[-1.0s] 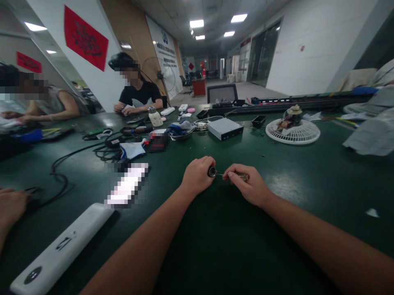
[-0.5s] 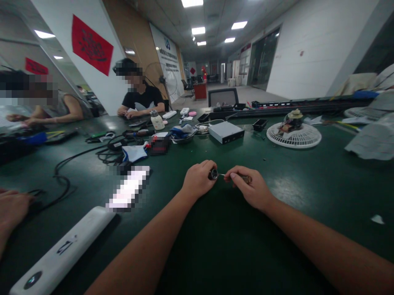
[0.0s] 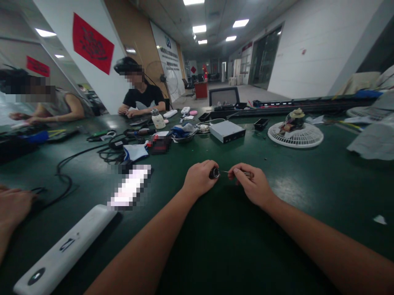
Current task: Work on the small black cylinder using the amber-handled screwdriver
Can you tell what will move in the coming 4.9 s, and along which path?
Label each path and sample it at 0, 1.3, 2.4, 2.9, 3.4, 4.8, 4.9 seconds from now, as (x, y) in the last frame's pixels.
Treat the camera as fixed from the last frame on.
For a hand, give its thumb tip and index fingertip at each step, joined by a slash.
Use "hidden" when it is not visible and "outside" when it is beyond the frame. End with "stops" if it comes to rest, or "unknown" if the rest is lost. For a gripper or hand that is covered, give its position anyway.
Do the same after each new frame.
amber-handled screwdriver: (238, 173) (239, 174) (240, 174) (242, 166) stops
left hand: (216, 175)/(218, 170) (219, 177)/(222, 169) (219, 177)/(225, 168) (218, 174)/(221, 162) (220, 175)/(220, 165) (223, 179)/(218, 174) (223, 180)/(219, 175)
right hand: (234, 170)/(228, 175) (235, 168)/(232, 176) (235, 170)/(232, 178) (235, 173)/(232, 171) (233, 178)/(234, 171) (231, 182)/(235, 178) (231, 180)/(237, 176)

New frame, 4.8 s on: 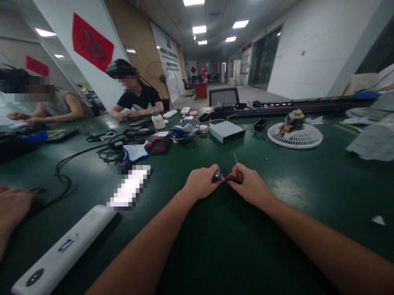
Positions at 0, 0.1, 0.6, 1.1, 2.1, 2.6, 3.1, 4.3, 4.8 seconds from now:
amber-handled screwdriver: (238, 169) (239, 168) (242, 167) (242, 166) (236, 177) (237, 180) stops
left hand: (222, 180)/(217, 175) (222, 181)/(218, 175) (228, 187)/(224, 177) (227, 188)/(226, 179) (214, 175)/(213, 172) (222, 176)/(213, 177) stops
right hand: (230, 182)/(234, 178) (230, 180)/(236, 177) (230, 178)/(240, 174) (229, 179)/(238, 174) (244, 171)/(230, 179) (235, 174)/(230, 186) stops

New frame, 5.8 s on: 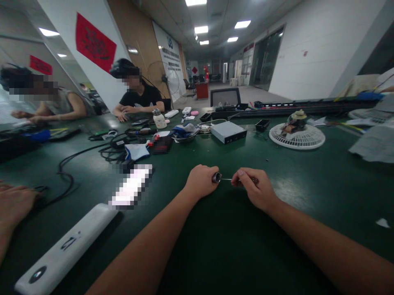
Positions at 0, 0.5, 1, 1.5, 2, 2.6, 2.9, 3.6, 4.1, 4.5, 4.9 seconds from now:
small round metal disc: hidden hidden hidden hidden hidden hidden (218, 178) (218, 178) (220, 177) (230, 198) (229, 191)
left hand: (219, 177)/(215, 178) (219, 177)/(215, 178) (219, 177)/(215, 178) (219, 177)/(215, 178) (219, 177)/(215, 178) (218, 177)/(215, 177) (219, 177)/(215, 178) (216, 179)/(214, 178) (216, 178)/(214, 178) (216, 175)/(213, 176) (212, 173)/(210, 172)
right hand: (237, 172)/(232, 184) (237, 172)/(232, 184) (237, 172)/(233, 184) (237, 172)/(232, 183) (236, 172)/(232, 185) (237, 172)/(229, 183) (236, 171)/(230, 185) (234, 170)/(228, 179) (234, 172)/(228, 181) (235, 173)/(234, 178) (225, 192)/(226, 187)

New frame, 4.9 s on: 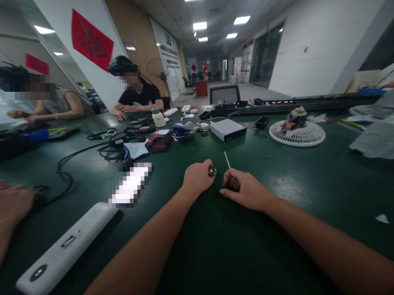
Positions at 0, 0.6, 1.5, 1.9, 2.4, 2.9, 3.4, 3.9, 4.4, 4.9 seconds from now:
small black cylinder: (212, 170) (214, 171) (221, 176) stops
amber-handled screwdriver: (232, 175) (240, 167) (242, 164) (241, 165) (242, 163) (241, 165) (244, 164) (242, 165) (241, 166) (239, 166)
small round metal disc: (228, 189) (227, 179) stops
left hand: (212, 171)/(210, 170) (214, 174)/(215, 167) (224, 181)/(226, 174) stops
right hand: (224, 190)/(226, 185) (229, 181)/(233, 177) (231, 178)/(237, 173) (230, 180)/(235, 174) (231, 178)/(236, 174) (230, 179)/(235, 174) (231, 177)/(238, 171) (230, 179)/(237, 174) (231, 178)/(234, 174) (230, 179)/(232, 175)

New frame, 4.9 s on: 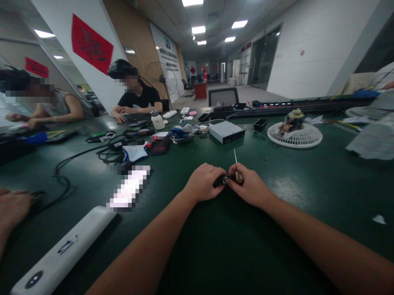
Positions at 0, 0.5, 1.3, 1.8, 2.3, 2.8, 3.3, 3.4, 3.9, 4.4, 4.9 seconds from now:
small black cylinder: (220, 180) (220, 178) (213, 173) stops
amber-handled screwdriver: (237, 168) (239, 169) (236, 177) (236, 177) (236, 178) (237, 175) stops
small round metal disc: (225, 180) (226, 178) (216, 173) (216, 173) (216, 174) (215, 173) hidden hidden hidden hidden hidden
left hand: (223, 184)/(225, 177) (222, 182)/(223, 175) (212, 174)/(212, 171) (212, 173)/(212, 171) (211, 173)/(212, 171) (211, 173)/(212, 170) (211, 173)/(214, 170) stops
right hand: (228, 181)/(230, 177) (230, 174)/(230, 171) (231, 176)/(223, 179) (232, 175)/(224, 181) (231, 175)/(225, 181) (229, 174)/(226, 179) (230, 173)/(227, 179) (230, 173)/(227, 180) (230, 172)/(228, 181) (230, 172)/(228, 181) (232, 168)/(228, 177)

